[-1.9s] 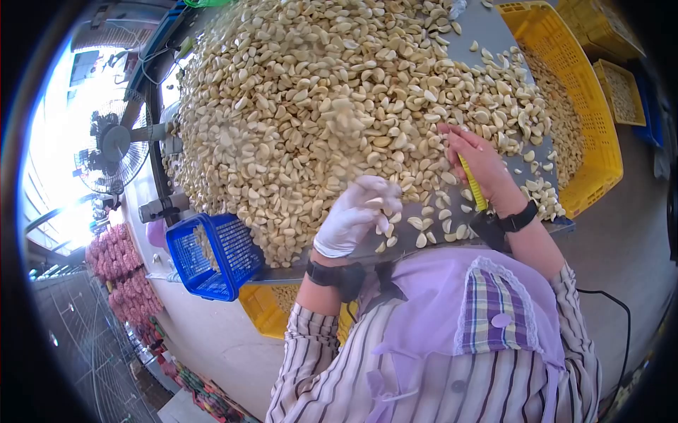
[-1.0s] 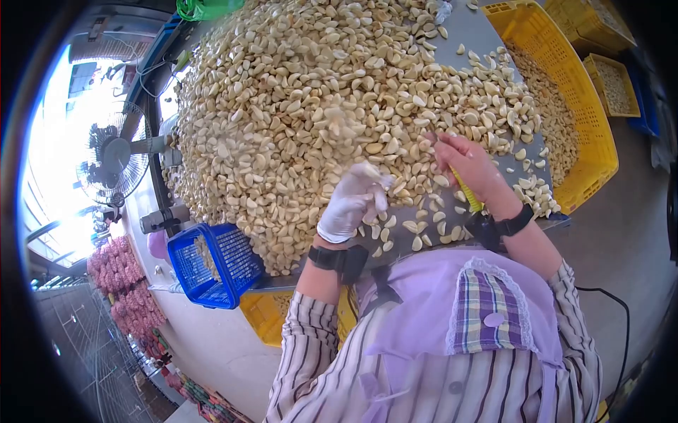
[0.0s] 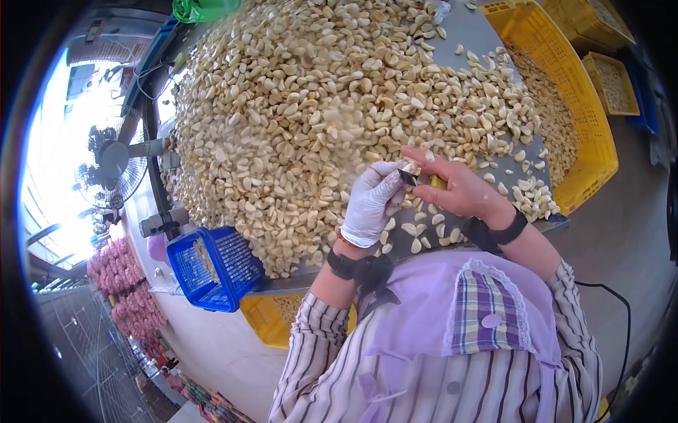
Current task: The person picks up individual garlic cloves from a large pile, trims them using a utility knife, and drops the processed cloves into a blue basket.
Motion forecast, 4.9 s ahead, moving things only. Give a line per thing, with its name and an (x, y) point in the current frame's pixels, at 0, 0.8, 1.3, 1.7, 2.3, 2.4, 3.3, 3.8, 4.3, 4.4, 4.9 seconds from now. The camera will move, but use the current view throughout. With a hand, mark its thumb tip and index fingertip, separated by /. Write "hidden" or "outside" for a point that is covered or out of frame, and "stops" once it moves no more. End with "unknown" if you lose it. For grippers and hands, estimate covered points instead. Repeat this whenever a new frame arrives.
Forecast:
yellow utility knife: (434, 182) (453, 181) (453, 174) (446, 173) (436, 185) (444, 179) (423, 178) (448, 179) (470, 165) (478, 158) (567, 147)
left hand: (398, 174)/(406, 166) (338, 123)/(349, 120) (287, 99)/(286, 106) (341, 124)/(344, 118) (358, 169)/(359, 164) (313, 154)/(317, 145) (337, 167)/(351, 154) (314, 108)/(313, 108) (336, 168)/(339, 145) (330, 156)/(333, 131) (458, 143)/(480, 126)
right hand: (420, 193)/(405, 150) (436, 149)/(429, 134) (438, 142)/(429, 131) (433, 148)/(425, 134) (415, 166)/(400, 144) (423, 154)/(408, 138) (407, 184)/(392, 147) (430, 152)/(422, 138) (460, 126)/(445, 122) (475, 116)/(457, 112) (586, 114)/(566, 99)

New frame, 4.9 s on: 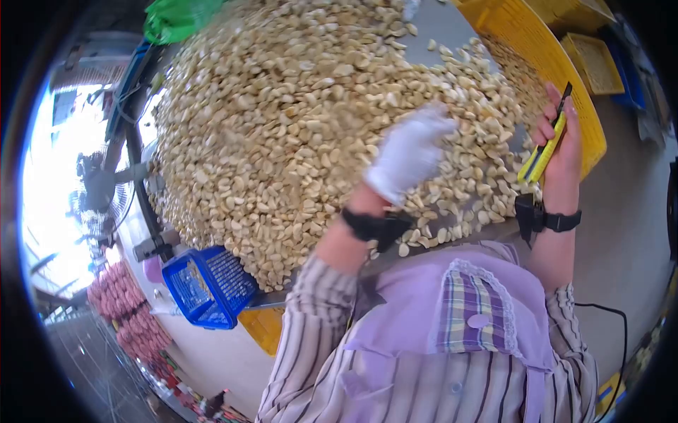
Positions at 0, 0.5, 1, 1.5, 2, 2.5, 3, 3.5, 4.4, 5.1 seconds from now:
yellow utility knife: (551, 137) (547, 154) (554, 169) (527, 201) (505, 212) (523, 209) (532, 198) (535, 195) (557, 202) (550, 204)
left hand: (434, 144)/(456, 125) (450, 194)/(450, 191) (469, 201)/(471, 195) (473, 184)/(477, 173) (472, 177)/(473, 178) (455, 170)/(463, 147) (463, 155)/(462, 153) (469, 179)/(477, 169) (152, 237)/(153, 238) (470, 178)/(476, 170)
right hand: (568, 101)/(546, 87) (568, 119)/(550, 109) (574, 136)/(557, 125) (527, 166)/(514, 149) (486, 219)/(484, 166) (514, 179)/(503, 156) (534, 163)/(519, 149) (537, 161)/(522, 146) (567, 163)/(551, 149) (562, 163)/(546, 146)

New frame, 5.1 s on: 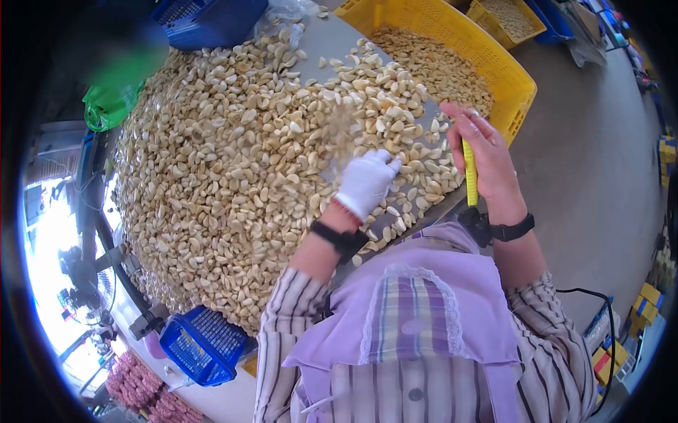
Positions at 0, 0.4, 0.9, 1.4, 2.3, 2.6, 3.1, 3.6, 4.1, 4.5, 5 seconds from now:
yellow utility knife: (469, 163) (450, 170) (480, 169) (486, 167) (483, 176) (444, 186) (456, 179) (499, 165) (447, 165) (471, 165) (465, 173)
peeled garlic clove: hidden hidden hidden hidden (414, 152) (406, 154) (432, 152) hidden hidden hidden hidden
peeled garlic clove: hidden hidden hidden hidden hidden hidden hidden (445, 125) (427, 137) hidden hidden
left hand: (392, 171)/(395, 161) (407, 177)/(405, 164) (409, 180)/(416, 163) (416, 170)/(415, 160) (416, 157)/(413, 150) (394, 157)/(401, 143) (421, 149)/(428, 147) (440, 127)/(432, 124) (423, 143)/(414, 135) (345, 137)/(356, 139) (397, 176)/(395, 174)
right hand: (464, 117)/(444, 110) (437, 168)/(432, 148) (469, 129)/(453, 120) (478, 127)/(463, 118) (478, 139)/(462, 131) (430, 168)/(419, 143) (446, 152)/(434, 132) (499, 128)/(486, 114) (433, 161)/(422, 139) (461, 126)/(446, 115) (453, 139)/(446, 148)

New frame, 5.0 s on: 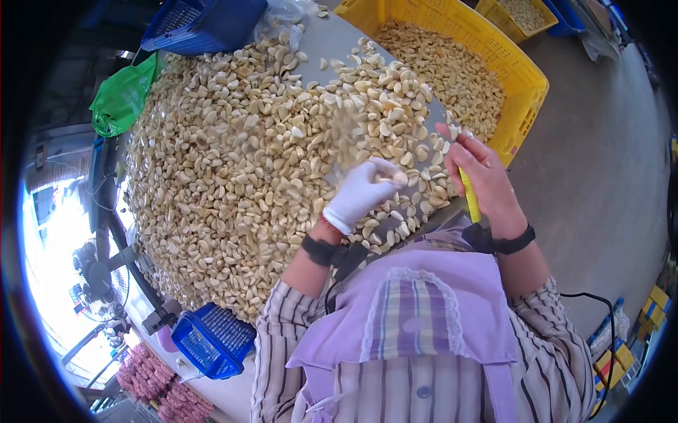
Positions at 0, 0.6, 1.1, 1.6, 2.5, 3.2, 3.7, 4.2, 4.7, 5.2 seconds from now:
yellow utility knife: (466, 182) (393, 180) (411, 172) (427, 140) (395, 166) (347, 213) (277, 247) (338, 176) (357, 170) (405, 161)
peeled garlic clove: (399, 178) (357, 165) (382, 129) hidden hidden hidden hidden hidden hidden hidden
peeled garlic clove: hidden hidden hidden hidden hidden (308, 197) (239, 228) hidden hidden hidden
left hand: (397, 183)/(396, 180) (350, 178)/(342, 171) (367, 127)/(368, 127) (364, 113)/(360, 111) (366, 166)/(358, 150) (299, 208)/(296, 195) (237, 241)/(231, 227) (164, 337)/(164, 331) (182, 321)/(156, 320) (350, 251)/(364, 244)
right hand: (454, 147)/(448, 155) (375, 188)/(357, 153) (389, 145)/(382, 144) (409, 97)/(399, 91) (377, 172)/(366, 126) (321, 197)/(299, 183) (251, 235)/(235, 229) (312, 140)/(299, 141) (332, 134)/(318, 130) (389, 113)/(370, 108)

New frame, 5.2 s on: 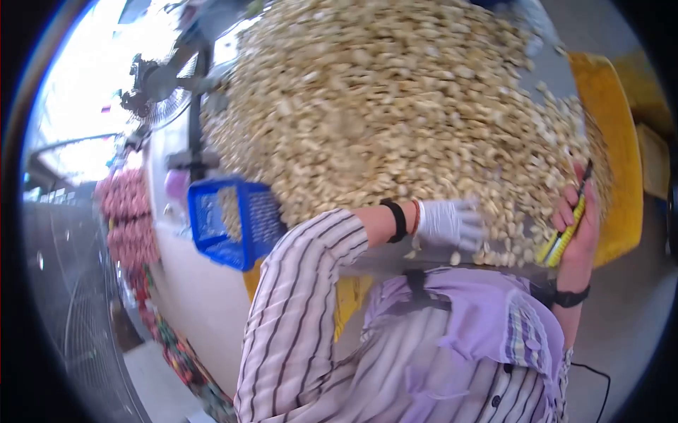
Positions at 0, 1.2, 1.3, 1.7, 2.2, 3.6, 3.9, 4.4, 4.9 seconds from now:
yellow utility knife: (571, 220) (510, 196) (511, 205) (507, 194) (506, 210) (601, 200) (551, 202) (599, 202) (550, 221)
peeled garlic clove: hidden (463, 174) (476, 181) (486, 176) hidden hidden hidden hidden hidden
left hand: (457, 243)/(472, 246) (460, 177)/(457, 161) (472, 186)/(466, 164) (479, 185)/(481, 168) (456, 149)/(459, 152) (465, 101)/(468, 103) (518, 169)/(519, 157) (519, 162)/(522, 156) (535, 188)/(534, 176)
right hand: (591, 184)/(576, 164) (506, 193)/(499, 167) (496, 208)/(492, 168) (492, 195)/(488, 163) (501, 179)/(485, 166) (621, 168)/(612, 164) (565, 163)/(551, 162) (622, 174)/(612, 168) (547, 201)/(547, 171)

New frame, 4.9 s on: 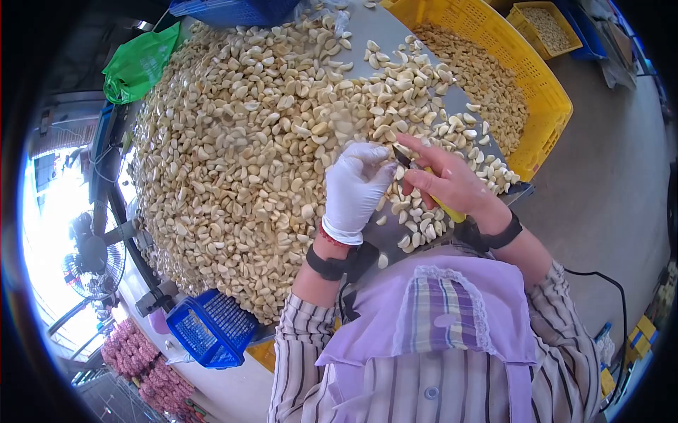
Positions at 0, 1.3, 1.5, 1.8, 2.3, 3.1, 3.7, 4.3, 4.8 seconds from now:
yellow utility knife: (430, 186) (478, 172) (461, 170) (451, 175) (459, 176) (431, 196) (474, 163) (475, 160) (475, 152)
left hand: (394, 167)/(385, 158) (351, 163)/(353, 153) (370, 201)/(366, 193) (364, 199)/(365, 190) (354, 189)/(365, 181) (390, 175)/(386, 161) (411, 152)/(407, 143) (330, 86)/(325, 83) (413, 192)/(414, 187)
right hand: (410, 173)/(400, 139) (472, 126)/(456, 123) (450, 123)/(433, 119) (438, 130)/(422, 127) (449, 131)/(432, 128) (409, 184)/(393, 155) (470, 120)/(448, 114) (470, 115)/(451, 111) (469, 106)/(451, 105)

